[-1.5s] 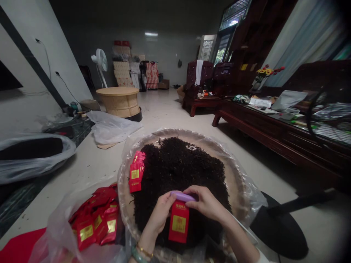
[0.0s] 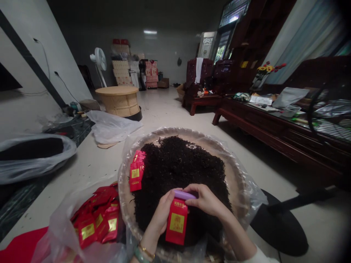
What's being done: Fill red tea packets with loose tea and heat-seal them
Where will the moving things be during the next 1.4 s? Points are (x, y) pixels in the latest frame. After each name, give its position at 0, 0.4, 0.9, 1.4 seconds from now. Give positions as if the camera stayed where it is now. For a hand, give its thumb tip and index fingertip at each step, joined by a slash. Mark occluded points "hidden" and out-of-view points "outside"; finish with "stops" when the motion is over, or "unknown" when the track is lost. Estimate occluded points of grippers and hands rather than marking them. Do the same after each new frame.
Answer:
purple heat sealer: (187, 196) (187, 196) (192, 194) (219, 211)
left hand: (175, 190)/(182, 191) (175, 189)/(182, 191) (169, 188)/(181, 195) (179, 195)/(180, 200)
right hand: (186, 203)/(181, 195) (186, 203)/(181, 195) (193, 203)/(187, 191) (187, 199)/(186, 197)

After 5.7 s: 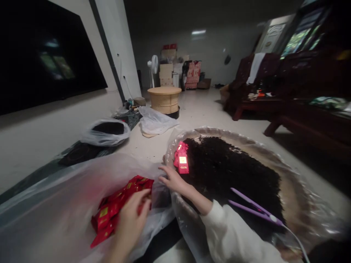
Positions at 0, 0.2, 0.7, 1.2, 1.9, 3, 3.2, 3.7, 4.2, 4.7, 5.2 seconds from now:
red tea packet with gold label: (183, 162) (183, 162) (185, 160) (185, 159) (210, 181) (208, 189) (206, 190) (209, 181) (216, 183) (214, 184) (213, 185)
large clear plastic bag of red packets: (101, 210) (148, 163) stops
left hand: (158, 201)/(162, 196) (180, 171)/(183, 169) (183, 168)/(181, 160) (181, 165)/(182, 166) unknown
right hand: (161, 177)/(157, 169) (206, 193)/(200, 190) (226, 207)/(220, 204) (224, 198)/(218, 197) (221, 180)/(216, 179) (217, 181)/(210, 177) (216, 183)/(209, 179) (215, 186)/(210, 182) (210, 188)/(208, 189) (209, 186)/(206, 192) (216, 178)/(203, 182)

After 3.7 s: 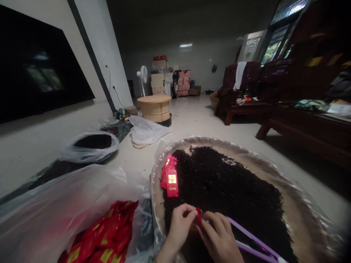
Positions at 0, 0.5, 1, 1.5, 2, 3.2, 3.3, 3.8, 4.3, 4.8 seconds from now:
red tea packet with gold label: (197, 218) (206, 223) (204, 223) (203, 223) (193, 218) (199, 206) (199, 205) (196, 205) (198, 206) (200, 209)
left hand: (196, 211)/(198, 215) (200, 216)/(202, 223) (200, 214)/(205, 216) (192, 223)/(202, 209) (187, 221)/(195, 207) (197, 210)/(197, 197) (197, 209)/(197, 196) (196, 208)/(193, 193) (194, 208)/(194, 193) (201, 213)/(196, 194)
right hand: (205, 225)/(198, 219) (199, 229)/(196, 230) (198, 225)/(195, 233) (205, 216)/(191, 217) unknown

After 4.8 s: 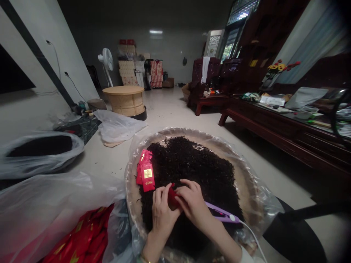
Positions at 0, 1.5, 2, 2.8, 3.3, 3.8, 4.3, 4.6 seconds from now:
red tea packet with gold label: (173, 197) (172, 210) (177, 211) (172, 208) (172, 214) (172, 215) (171, 216) (171, 211)
left hand: (174, 200)/(169, 184) (182, 215)/(181, 203) (180, 218)/(181, 194) (180, 212)/(175, 191) (176, 218)/(180, 201) (167, 227)/(166, 222) (167, 216)/(168, 214) (178, 213)/(167, 185)
right hand: (179, 196)/(174, 197) (193, 188)/(189, 189) (189, 210)/(185, 209) (177, 218)/(175, 212) (175, 214)/(175, 215) (172, 225)/(175, 228) (171, 216)/(180, 215) (176, 210)/(177, 213)

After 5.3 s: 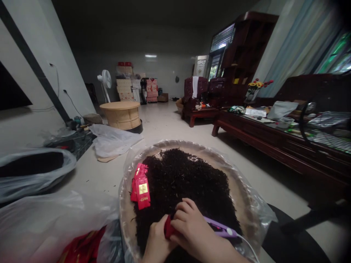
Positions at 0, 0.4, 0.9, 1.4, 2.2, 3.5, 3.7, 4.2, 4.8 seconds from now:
purple heat sealer: (219, 228) (219, 228) (219, 228) (219, 228) (206, 221) (184, 214) (184, 214) (190, 219) (186, 216)
red tea packet with gold label: (169, 228) (171, 227) (178, 234) (177, 239) (172, 230) (178, 240) (179, 241) (179, 235) (180, 241)
left hand: (175, 235)/(175, 228) (181, 234)/(177, 221) (187, 250)/(183, 224) (187, 233)/(183, 224) (179, 225)/(177, 219) (176, 214)/(178, 210) (177, 212)/(180, 211) (188, 235)/(185, 224) (177, 212)/(180, 212)
right hand: (169, 239)/(171, 234) (171, 227)/(167, 208) (168, 208)/(180, 214) (169, 210)/(179, 217) (208, 232)/(200, 214) (183, 220)/(185, 223) (184, 220)/(186, 225) (188, 229)/(185, 220) (184, 221)/(185, 225)

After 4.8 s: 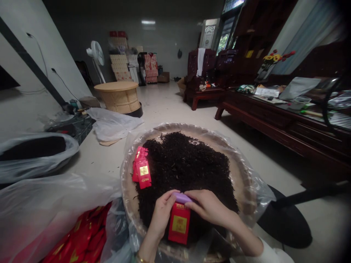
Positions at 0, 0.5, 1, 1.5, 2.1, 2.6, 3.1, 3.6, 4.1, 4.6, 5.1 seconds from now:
purple heat sealer: (185, 199) (185, 198) (203, 200) (216, 214) stops
red tea packet with gold label: (179, 222) (178, 222) (174, 217) (173, 228) (87, 220) hidden hidden hidden hidden hidden hidden
red tea packet with gold label: (144, 174) (144, 174) (144, 174) (144, 174) (144, 174) (146, 174) (163, 175) (156, 178) (158, 180) (170, 195) (175, 200)
left hand: (177, 194)/(180, 193) (177, 194)/(180, 192) (173, 194)/(175, 196) (177, 197)/(182, 202) (148, 187)/(147, 180) (144, 184)/(143, 180) (161, 184)/(159, 187) (163, 185)/(159, 186) (164, 184)/(159, 187) (151, 180)/(155, 181) (171, 193)/(170, 192)
right hand: (183, 202)/(185, 205) (183, 202)/(181, 202) (198, 200)/(196, 189) (180, 203)/(181, 211) (170, 192)/(165, 188) (178, 198)/(174, 196) (172, 188)/(170, 178) (169, 185)/(164, 175) (171, 184)/(167, 180) (181, 190)/(176, 191) (182, 186)/(177, 176)

